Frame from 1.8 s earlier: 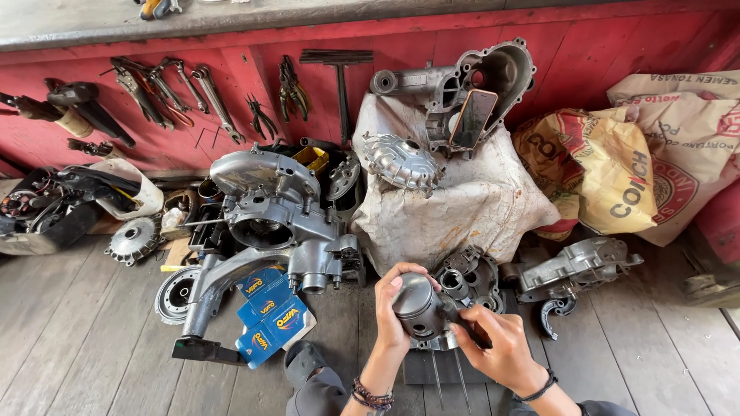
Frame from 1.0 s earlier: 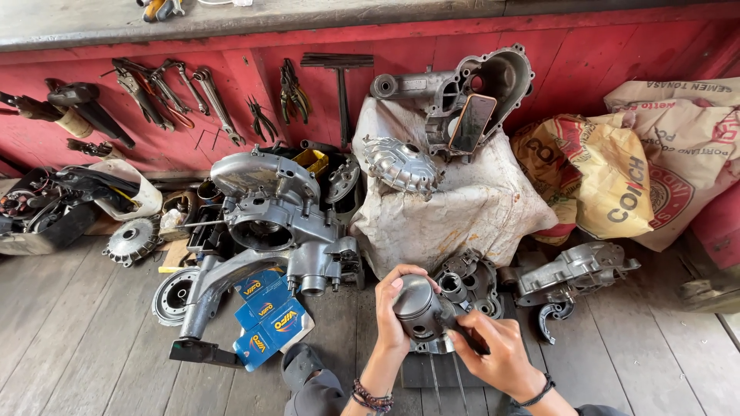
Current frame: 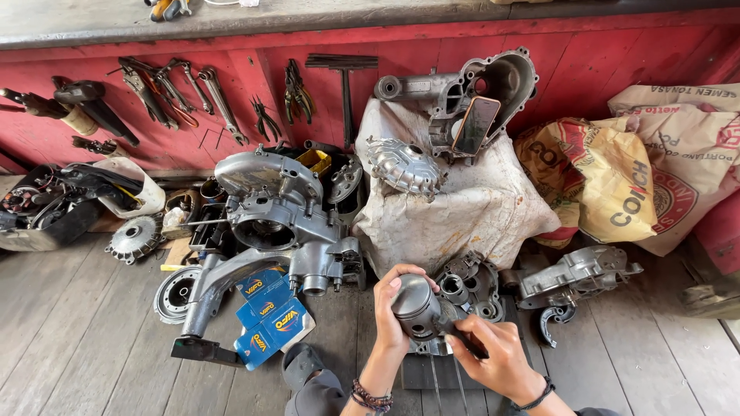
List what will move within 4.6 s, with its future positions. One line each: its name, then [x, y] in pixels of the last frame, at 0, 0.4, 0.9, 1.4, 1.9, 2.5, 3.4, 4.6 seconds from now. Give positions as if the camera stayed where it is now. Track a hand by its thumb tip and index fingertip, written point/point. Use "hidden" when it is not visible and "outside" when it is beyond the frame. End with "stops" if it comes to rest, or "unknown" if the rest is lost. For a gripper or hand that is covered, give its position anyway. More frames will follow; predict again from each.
dark folded sandpaper strip: [459, 334] [459, 332] [461, 329] [459, 338] [457, 338] [459, 332] [460, 330] [443, 331]

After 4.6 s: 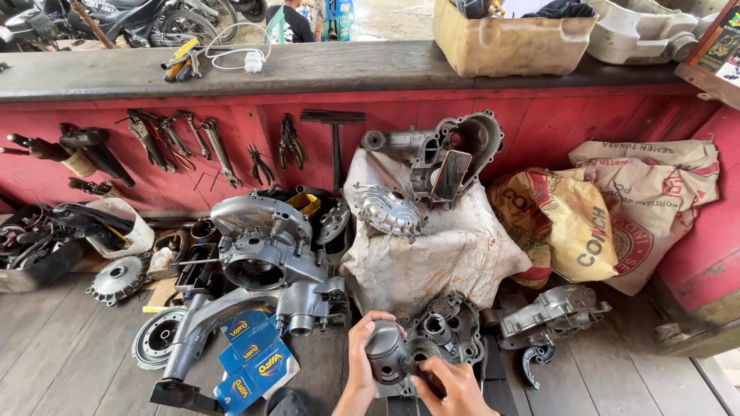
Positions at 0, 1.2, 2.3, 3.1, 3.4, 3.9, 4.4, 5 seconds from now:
silver engine piston: [386, 352] [389, 347] [390, 348] [382, 357] [375, 366] [399, 367] [402, 362] [419, 353]
dark folded sandpaper strip: [423, 374] [423, 379] [429, 380] [425, 378] [421, 383] [438, 359] [438, 363] [446, 384]
left hand: [372, 326]/[393, 321] [371, 322]/[392, 313] [371, 324]/[395, 314] [366, 332]/[387, 322] [359, 342]/[381, 330] [395, 345]/[399, 319] [402, 333]/[414, 326] [429, 331]/[430, 313]
right hand: [417, 378]/[425, 376] [410, 378]/[417, 374] [421, 382]/[419, 372] [418, 382]/[418, 371] [416, 389]/[417, 378] [436, 365]/[436, 353] [434, 369]/[436, 359] [441, 391]/[437, 381]

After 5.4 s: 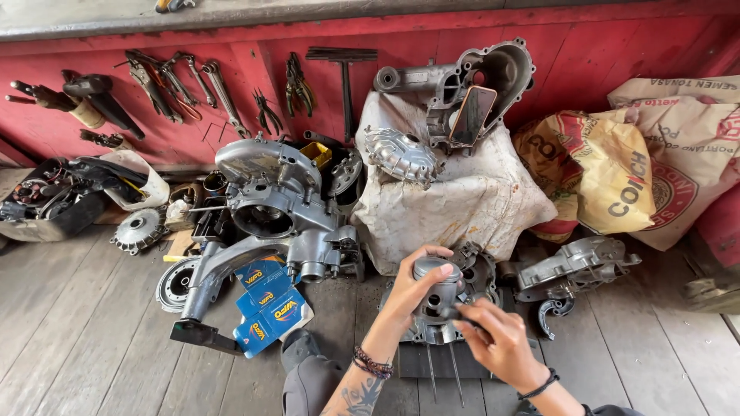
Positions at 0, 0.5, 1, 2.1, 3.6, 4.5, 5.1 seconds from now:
dark folded sandpaper strip: [464, 319] [459, 328] [454, 335] [463, 315] [469, 303] [471, 299] [458, 315]
left hand: [449, 272]/[450, 255] [440, 266]/[446, 253] [439, 266]/[446, 255] [436, 268]/[444, 255] stops
right hand: [458, 322]/[457, 312] [458, 331]/[454, 318] [452, 338]/[448, 324] [458, 320]/[457, 308] [462, 309]/[463, 298] [465, 305]/[468, 293] [456, 321]/[453, 308]

